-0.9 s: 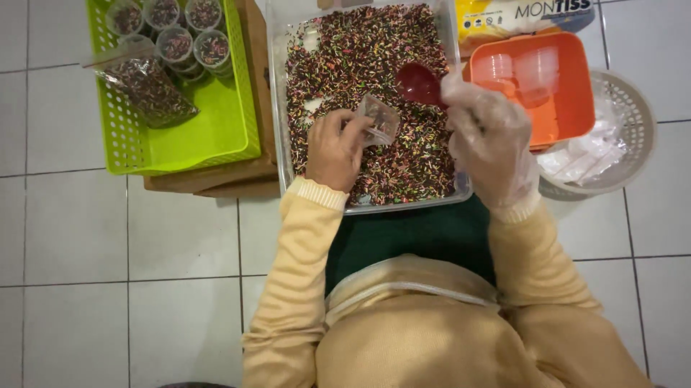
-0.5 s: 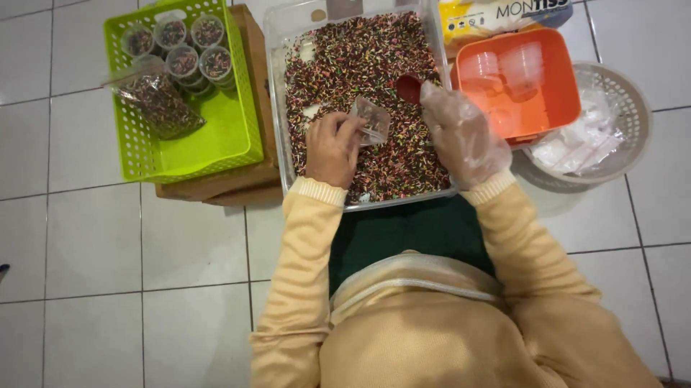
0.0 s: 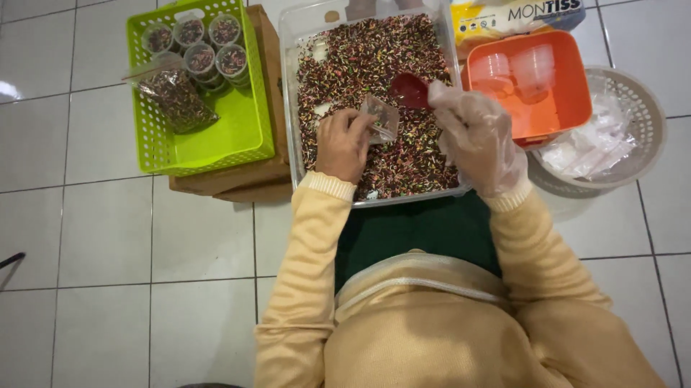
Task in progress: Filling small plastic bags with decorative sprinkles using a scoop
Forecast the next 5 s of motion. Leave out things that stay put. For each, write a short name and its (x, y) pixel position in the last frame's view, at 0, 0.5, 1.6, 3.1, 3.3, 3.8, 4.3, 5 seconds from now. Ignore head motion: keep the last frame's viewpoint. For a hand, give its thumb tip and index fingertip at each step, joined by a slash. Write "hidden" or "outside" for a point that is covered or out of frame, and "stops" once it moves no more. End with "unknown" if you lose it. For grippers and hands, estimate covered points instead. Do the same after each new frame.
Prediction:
dark red scoop: (409, 91) (415, 108) (425, 97) (413, 99) (400, 98) (409, 112) (391, 104) (409, 105)
right hand: (434, 102)/(427, 101) (437, 106)/(427, 113) (448, 111)/(445, 126) (448, 111)/(433, 111) (435, 112)/(426, 109) (435, 114)/(428, 124) (424, 120)/(419, 118) (445, 109)/(429, 111)

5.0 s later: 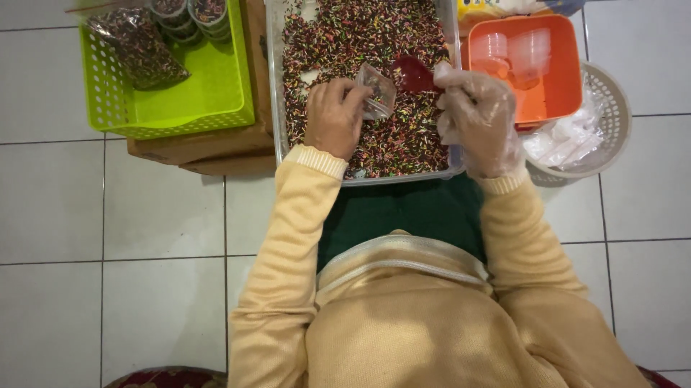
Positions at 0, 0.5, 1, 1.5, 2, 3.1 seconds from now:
dark red scoop: (413, 74) (419, 65) (418, 78) (422, 61) (429, 75) (427, 69)
right hand: (452, 82)/(435, 83) (452, 79)/(445, 73) (460, 82)/(442, 88) (445, 76)/(445, 75) (459, 80)/(446, 80) (467, 81)/(451, 76)

